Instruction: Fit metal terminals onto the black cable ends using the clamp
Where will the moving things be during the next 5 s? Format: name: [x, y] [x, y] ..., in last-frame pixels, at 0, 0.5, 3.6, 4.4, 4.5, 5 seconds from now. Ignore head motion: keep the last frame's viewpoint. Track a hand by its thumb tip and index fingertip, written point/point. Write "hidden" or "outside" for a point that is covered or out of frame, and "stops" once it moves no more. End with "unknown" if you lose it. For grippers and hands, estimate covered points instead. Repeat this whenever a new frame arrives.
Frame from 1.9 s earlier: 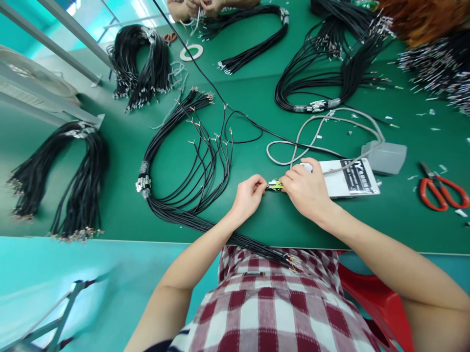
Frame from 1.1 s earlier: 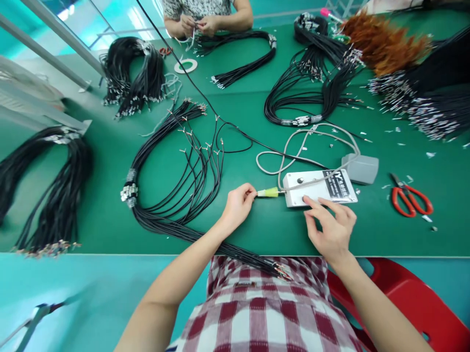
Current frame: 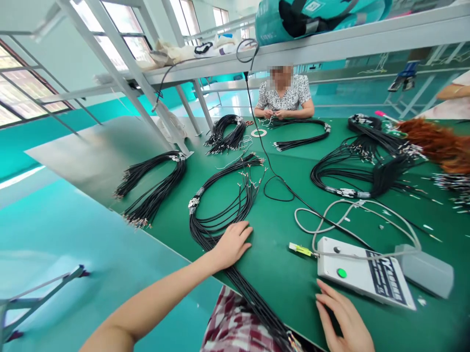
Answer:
left hand: [249, 246]/[253, 235] [241, 269]/[237, 268] unknown
right hand: [318, 309]/[315, 296] [316, 308]/[310, 303] [310, 304]/[309, 307] [323, 296]/[317, 288] [308, 301]/[301, 286] [306, 270]/[305, 266]

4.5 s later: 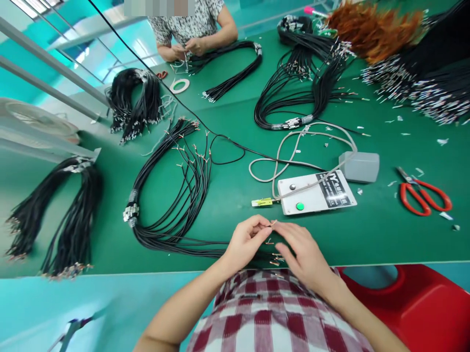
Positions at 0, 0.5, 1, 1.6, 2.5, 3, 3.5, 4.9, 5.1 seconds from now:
thin black cable: [219, 242] [212, 246] [212, 246] [213, 250] [221, 232] [222, 229] [226, 229] [212, 251] [128, 198]
left hand: [275, 227]/[272, 231] [267, 227]/[266, 231] [261, 226]/[267, 214] [259, 222]/[262, 229] [245, 205]/[244, 211] [246, 203]/[245, 208] [247, 202]/[247, 209] [220, 191]/[220, 196] [129, 166]/[142, 164]
right hand: [279, 245]/[271, 235] [268, 223]/[268, 219] [263, 222]/[265, 226] [271, 225]/[269, 226] [269, 198]/[266, 199] [270, 198]/[266, 195] [269, 198]/[271, 203] [296, 230]/[295, 231] [288, 242]/[282, 242]

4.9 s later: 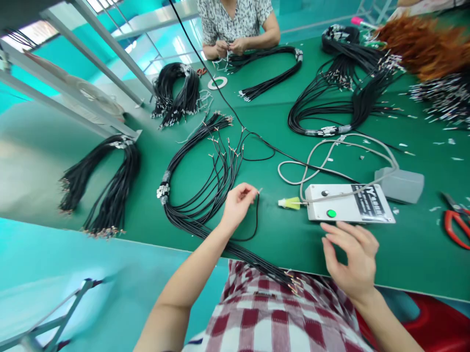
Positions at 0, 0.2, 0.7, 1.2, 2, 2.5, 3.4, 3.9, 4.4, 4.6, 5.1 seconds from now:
thin black cable: [239, 240] [174, 177] hidden hidden hidden hidden hidden hidden hidden hidden hidden
thin black cable: hidden hidden [229, 253] [222, 228] [237, 236] [237, 237] [241, 237] [241, 236] [239, 242] [237, 243] [234, 241]
left hand: [253, 184]/[251, 190] [180, 148]/[190, 148] [255, 261]/[257, 262] [268, 238]/[268, 236] [292, 230]/[293, 234] [287, 228]/[290, 231] [287, 227]/[289, 223] [291, 228]/[289, 231] [284, 228]/[286, 234] [282, 226]/[284, 232] [275, 214]/[276, 219]
right hand: [325, 236]/[325, 237] [313, 247]/[308, 245] [314, 244]/[309, 240] [314, 243]/[310, 238] [300, 221]/[295, 223] [297, 225]/[294, 226] [293, 225]/[291, 229] [291, 230]/[292, 237] [293, 229]/[292, 235] [293, 231]/[292, 230] [295, 208]/[297, 209]

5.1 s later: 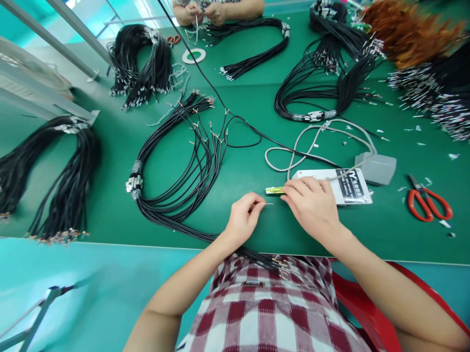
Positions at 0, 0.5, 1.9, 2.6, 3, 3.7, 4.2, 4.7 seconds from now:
thin black cable: [221, 234] [222, 229] [227, 218] hidden hidden hidden hidden hidden
thin black cable: hidden hidden hidden hidden [214, 244] [211, 227] [225, 227] [225, 227]
left hand: [263, 203]/[265, 208] [263, 190]/[261, 196] [260, 190]/[260, 195] [250, 248]/[252, 250] [247, 252]/[247, 257] [254, 232]/[254, 232] [282, 218]/[286, 221] [284, 216]/[281, 218]
right hand: [284, 195]/[285, 196] [286, 185]/[285, 193] [316, 213]/[319, 213] [305, 230]/[302, 225] [304, 230]/[301, 225] [304, 230]/[302, 225] [300, 226]/[297, 222] [293, 211]/[288, 211]

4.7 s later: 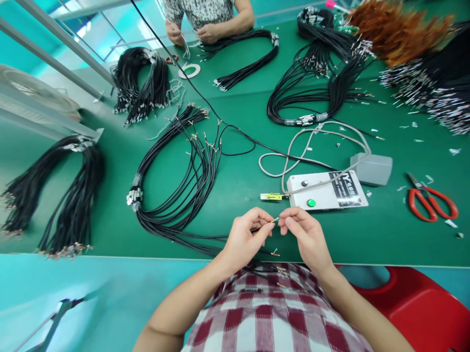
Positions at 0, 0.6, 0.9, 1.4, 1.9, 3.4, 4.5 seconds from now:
thin black cable: [217, 237] [216, 238] [217, 241] [220, 240] [212, 241] [219, 235] [178, 214]
left hand: [276, 223]/[274, 224] [273, 221]/[273, 215] [270, 217]/[267, 220] [271, 220]/[268, 227] [256, 203]/[253, 209] [256, 196]/[258, 202] [231, 211]/[224, 214]
right hand: [285, 217]/[281, 217] [273, 218]/[273, 224] [272, 220]/[275, 228] [279, 226]/[278, 223] [276, 197]/[279, 201] [278, 196]/[277, 196] [295, 238]/[290, 236]

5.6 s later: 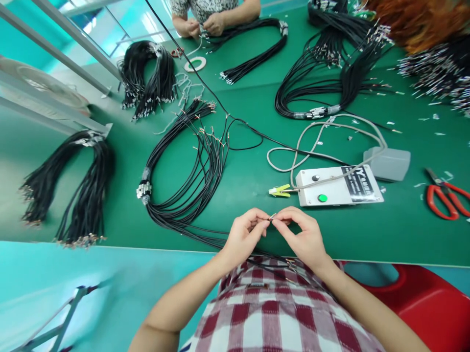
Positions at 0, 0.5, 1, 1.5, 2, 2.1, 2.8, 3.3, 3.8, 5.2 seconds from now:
left hand: [270, 221]/[271, 222] [274, 214]/[272, 217] [270, 207]/[267, 212] [266, 192]/[262, 196] [267, 189]/[266, 193] [267, 189]/[266, 193] [267, 190]/[266, 194] [260, 190]/[258, 193] unknown
right hand: [274, 221]/[274, 223] [275, 218]/[277, 226] [275, 213]/[276, 212] [289, 189]/[285, 192] [290, 189]/[286, 193] [291, 189]/[287, 193] [332, 205]/[331, 204] [323, 212]/[322, 213] [314, 230]/[310, 225] [276, 213]/[274, 215]

